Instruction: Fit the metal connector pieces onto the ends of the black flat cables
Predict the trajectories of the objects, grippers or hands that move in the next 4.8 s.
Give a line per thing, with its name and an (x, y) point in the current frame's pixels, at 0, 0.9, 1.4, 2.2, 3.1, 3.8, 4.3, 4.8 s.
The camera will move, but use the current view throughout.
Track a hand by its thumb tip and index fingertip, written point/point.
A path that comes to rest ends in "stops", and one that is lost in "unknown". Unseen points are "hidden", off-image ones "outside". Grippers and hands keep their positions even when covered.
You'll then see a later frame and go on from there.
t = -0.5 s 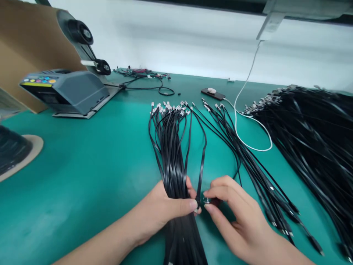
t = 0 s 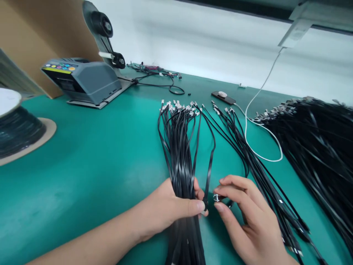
small metal nail clipper: (219, 198) (224, 200) (226, 201) (258, 181) (216, 215) (205, 213) (223, 208) (233, 189)
black flat cable: (214, 146) (218, 145) (213, 150) (252, 143) (254, 155) (254, 155) hidden hidden
black flat cable: hidden hidden hidden hidden (200, 166) (203, 170) (218, 161) (224, 160)
left hand: (210, 205)/(200, 195) (214, 202)/(201, 191) (216, 209)/(200, 193) (209, 197)/(196, 189) (190, 208)/(201, 181) (201, 208)/(206, 188) (194, 208)/(203, 186) (198, 194)/(195, 186)
right hand: (222, 201)/(216, 193) (207, 200)/(202, 195) (206, 202)/(203, 200) (247, 175)/(242, 178) (203, 220)/(192, 212) (206, 213)/(192, 214) (223, 202)/(211, 202) (225, 186)/(220, 183)

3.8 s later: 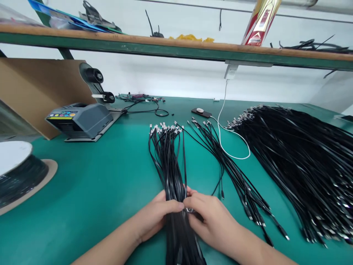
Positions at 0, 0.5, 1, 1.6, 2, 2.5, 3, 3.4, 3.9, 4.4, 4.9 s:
bundle of black flat cables: (175, 191) (172, 192) (167, 191) (173, 192) (172, 192) (171, 190) stops
small metal nail clipper: (191, 211) (202, 202) (207, 186) (207, 178) (210, 180) (198, 192) (195, 193) (194, 194) (202, 187) (195, 186) (197, 187)
black flat cable: (185, 177) (194, 168) (199, 166) (204, 154) (201, 157) (196, 155) (195, 155) (196, 154) (197, 155) (196, 157) (194, 160)
left hand: (185, 205)/(189, 190) (179, 206)/(186, 188) (182, 195)/(180, 190) (192, 199)/(187, 193) (190, 196)/(187, 192) (189, 197)/(186, 193) (189, 196)/(186, 194) (190, 196)/(186, 194) (190, 197)/(186, 194) (189, 195)/(188, 192) (192, 202)/(187, 202)
right hand: (192, 210)/(182, 213) (201, 198)/(193, 200) (202, 186)/(198, 184) (199, 178)/(199, 173) (203, 182)/(202, 174) (201, 196)/(195, 188) (197, 198)/(191, 188) (199, 199)/(191, 190) (201, 192)/(195, 184) (195, 189)/(190, 187) (196, 190)/(193, 186)

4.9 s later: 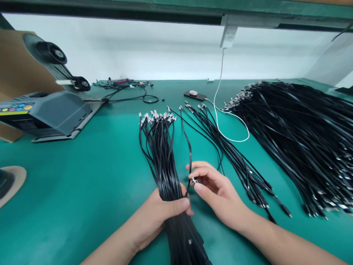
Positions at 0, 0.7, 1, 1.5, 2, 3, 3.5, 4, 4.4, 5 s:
bundle of black flat cables: (169, 185) (169, 189) (169, 190) (169, 191) (171, 192) (173, 192) (169, 191) (175, 188) (174, 189) (174, 191)
small metal nail clipper: (196, 181) (192, 194) (192, 195) (192, 195) (198, 190) (207, 191) (211, 192) (218, 161) (205, 189) (206, 180)
black flat cable: hidden hidden hidden hidden hidden hidden (191, 174) (212, 156) (194, 138) (188, 136)
left hand: (192, 199)/(186, 198) (194, 205)/(185, 200) (194, 204)/(185, 199) (194, 206)/(184, 200) (195, 206)/(183, 199) (187, 210)/(190, 191) (191, 195)/(186, 192) (202, 208)/(186, 196) (198, 204)/(187, 197) (198, 206)/(188, 196)
right hand: (196, 185)/(191, 180) (197, 199)/(188, 191) (198, 199)/(188, 192) (198, 199)/(188, 192) (203, 194)/(195, 189) (201, 195)/(199, 194) (193, 199)/(200, 200) (209, 158)/(209, 163) (190, 193)/(192, 193) (207, 179)/(204, 172)

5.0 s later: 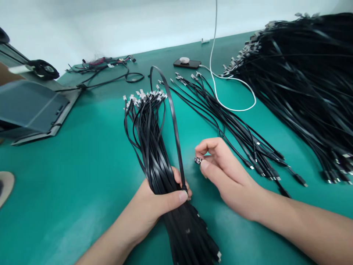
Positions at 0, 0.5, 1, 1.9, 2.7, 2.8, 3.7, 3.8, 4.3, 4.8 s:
bundle of black flat cables: (162, 179) (160, 179) (160, 181) (152, 171) (160, 177) (158, 179) (162, 177) stops
small metal nail clipper: (200, 160) (190, 183) (197, 170) (219, 133) (196, 176) (200, 154) (205, 140) (208, 135) (196, 159) (199, 155)
black flat cable: (172, 110) (155, 122) (182, 105) (212, 122) hidden hidden hidden hidden hidden hidden
black flat cable: hidden hidden hidden hidden (174, 165) (186, 144) (190, 135) (191, 126) (182, 116) (183, 110)
left hand: (191, 191)/(180, 181) (187, 190)/(183, 183) (190, 196)/(178, 182) (159, 165)/(179, 175) (179, 171)/(181, 178) (181, 173)/(182, 183) (188, 184)/(184, 176) (189, 185)/(182, 179) (188, 186)/(179, 179) (187, 183)/(181, 176)
right hand: (202, 159)/(196, 152) (197, 187)/(185, 184) (200, 178)/(190, 164) (218, 135)/(210, 130) (177, 187)/(189, 179) (185, 160)/(198, 163) (190, 147)/(196, 147) (191, 138)/(197, 139) (180, 163)/(185, 160) (180, 160)/(186, 157)

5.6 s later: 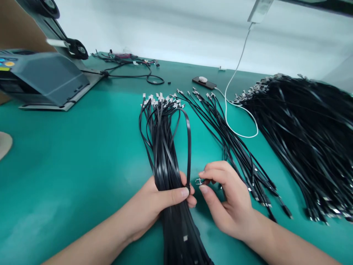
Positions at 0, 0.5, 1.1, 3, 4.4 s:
bundle of black flat cables: (168, 179) (166, 179) (167, 181) (163, 168) (156, 166)
small metal nail clipper: (202, 181) (195, 186) (196, 185) outside hidden
black flat cable: (189, 129) (189, 122) (190, 122) (300, 204) hidden
left hand: (191, 189)/(187, 184) (192, 190)/(186, 186) (192, 191)/(186, 186) (178, 172)/(182, 182) (178, 175)/(178, 183)
right hand: (207, 187)/(199, 176) (202, 191)/(194, 186) (203, 188)/(194, 187) unknown

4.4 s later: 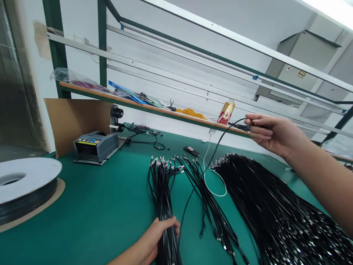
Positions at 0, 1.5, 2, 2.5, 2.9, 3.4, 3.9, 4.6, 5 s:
bundle of black flat cables: (165, 210) (156, 209) (152, 202) (157, 205) (165, 217) (165, 222) (166, 224) (165, 224) (164, 222)
small metal nail clipper: (251, 128) hidden hidden hidden hidden (187, 240) (187, 235) (188, 238) (188, 234)
black flat cable: (205, 171) (174, 178) hidden hidden hidden hidden hidden hidden hidden
left hand: (177, 216)/(177, 224) (164, 211)/(164, 229) (163, 208)/(159, 229) (169, 207)/(164, 226) (170, 208)/(178, 215) (176, 214)/(173, 213) (177, 219)/(175, 216) stops
right hand: (253, 121)/(248, 117) (169, 172)/(169, 174) (163, 167)/(163, 167) (174, 182)/(172, 185) (183, 218)/(179, 223) (177, 245)/(182, 248) (181, 231)/(177, 241) (177, 243)/(182, 250) (181, 237)/(185, 246)

